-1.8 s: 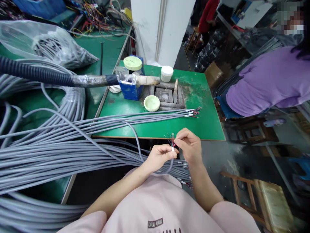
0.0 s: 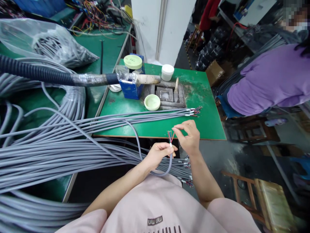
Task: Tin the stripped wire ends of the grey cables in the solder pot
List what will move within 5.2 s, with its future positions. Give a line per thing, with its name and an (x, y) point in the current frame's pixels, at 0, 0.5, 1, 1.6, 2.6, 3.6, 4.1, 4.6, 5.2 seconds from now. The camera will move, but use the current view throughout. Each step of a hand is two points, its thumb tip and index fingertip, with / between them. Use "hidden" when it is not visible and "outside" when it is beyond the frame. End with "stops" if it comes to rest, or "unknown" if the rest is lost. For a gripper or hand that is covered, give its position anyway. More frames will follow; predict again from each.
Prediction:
grey cable with stripped wire ends: (168, 171) (176, 164) (179, 163) (177, 162) (180, 152) (173, 118) (172, 117) (172, 117) (170, 126)
left hand: (175, 148)/(177, 149) (177, 131)/(175, 131) (182, 138)/(181, 140) (180, 139)/(180, 139) (167, 123)/(167, 118) (138, 121)/(141, 122) stops
right hand: (175, 128)/(174, 129) (179, 143)/(170, 139) (181, 129)/(180, 130) (178, 126)/(180, 128) (173, 125)/(169, 117) (154, 89)/(152, 91) (151, 90)/(150, 94) (151, 90)/(151, 94) (150, 98)/(149, 98)

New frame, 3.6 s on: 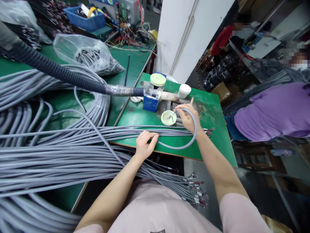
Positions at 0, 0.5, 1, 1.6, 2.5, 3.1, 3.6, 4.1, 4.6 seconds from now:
grey cable with stripped wire ends: (193, 139) (190, 138) (190, 137) (188, 147) (195, 128) (193, 126) (195, 121) (187, 112) (191, 113)
right hand: (178, 109)/(175, 110) (174, 109)/(172, 112) (174, 109)/(172, 112) (172, 116)/(170, 115) (190, 103)/(187, 104) (187, 103)/(185, 104) (192, 99)/(189, 102) (191, 97)/(190, 100) (194, 96)/(192, 99)

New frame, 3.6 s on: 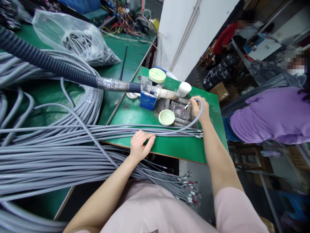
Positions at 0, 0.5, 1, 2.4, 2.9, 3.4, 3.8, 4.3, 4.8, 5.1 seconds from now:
grey cable with stripped wire ends: (194, 122) (186, 112) (190, 114) (175, 180) (178, 186) stops
left hand: (154, 137)/(155, 138) (154, 137)/(155, 138) (154, 137)/(155, 138) (183, 167)/(177, 171) (186, 171)/(184, 172) (188, 171)/(183, 170) (185, 169)/(181, 169) (182, 166)/(178, 167) (180, 164)/(178, 164) (181, 163)/(179, 163)
right hand: (192, 99)/(189, 102) (192, 97)/(189, 99) (194, 96)/(192, 99) (184, 185)/(181, 192) (185, 171)/(184, 176) (186, 169)/(184, 172) (183, 168)/(183, 172) (181, 167)/(180, 172) (180, 167)/(180, 171) (183, 163)/(183, 167)

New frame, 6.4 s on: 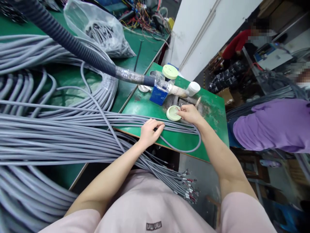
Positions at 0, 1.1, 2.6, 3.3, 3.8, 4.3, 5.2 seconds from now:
grey cable with stripped wire ends: (193, 150) (196, 142) (206, 148) (210, 166) (209, 170) (207, 169) (202, 167)
right hand: (177, 113)/(182, 115) (191, 107)/(197, 109) (202, 114)/(205, 116) (213, 137)/(211, 141) (208, 144)/(208, 150) (205, 145)/(206, 151) (200, 150)/(206, 157)

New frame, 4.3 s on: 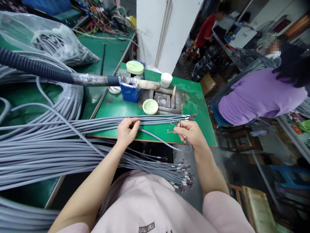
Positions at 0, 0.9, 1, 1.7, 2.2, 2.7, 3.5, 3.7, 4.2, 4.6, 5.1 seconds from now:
grey cable with stripped wire ends: (179, 150) (175, 149) (175, 149) (158, 139) (157, 139) (157, 139) (165, 144) (177, 151) (177, 150) (171, 146) (175, 138)
left hand: (139, 122)/(140, 121) (139, 122)/(140, 120) (139, 121)/(140, 121) (139, 121)/(140, 121) (139, 121)/(140, 121) (143, 125)/(145, 124) (158, 134)/(158, 135) (157, 134)/(158, 136) (156, 136)/(157, 137) (152, 128)/(153, 126) (146, 123)/(146, 120)
right hand: (173, 128)/(178, 133) (170, 133)/(178, 139) (169, 134)/(178, 139) (163, 137)/(174, 143) (163, 138)/(172, 143) (163, 139)/(172, 144) (160, 137)/(168, 141) (160, 138)/(164, 145) (164, 136)/(164, 139) (167, 125)/(170, 129) (161, 107)/(169, 110)

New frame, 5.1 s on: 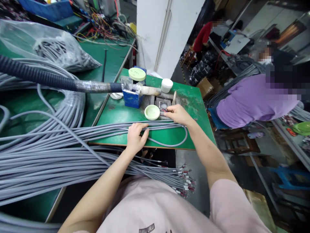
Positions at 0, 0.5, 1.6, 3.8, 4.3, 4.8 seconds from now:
grey cable with stripped wire ends: (178, 144) (173, 140) (175, 135) (184, 159) (174, 161) (174, 162)
left hand: (148, 129)/(149, 126) (147, 129)/(148, 128) (147, 129)/(148, 129) (168, 146)/(167, 141) (176, 149)/(168, 153) (176, 149)/(171, 155)
right hand: (164, 113)/(172, 116) (155, 112)/(156, 113) (169, 105)/(169, 106) (194, 143)/(185, 143) (173, 160)/(169, 168) (173, 160)/(167, 164)

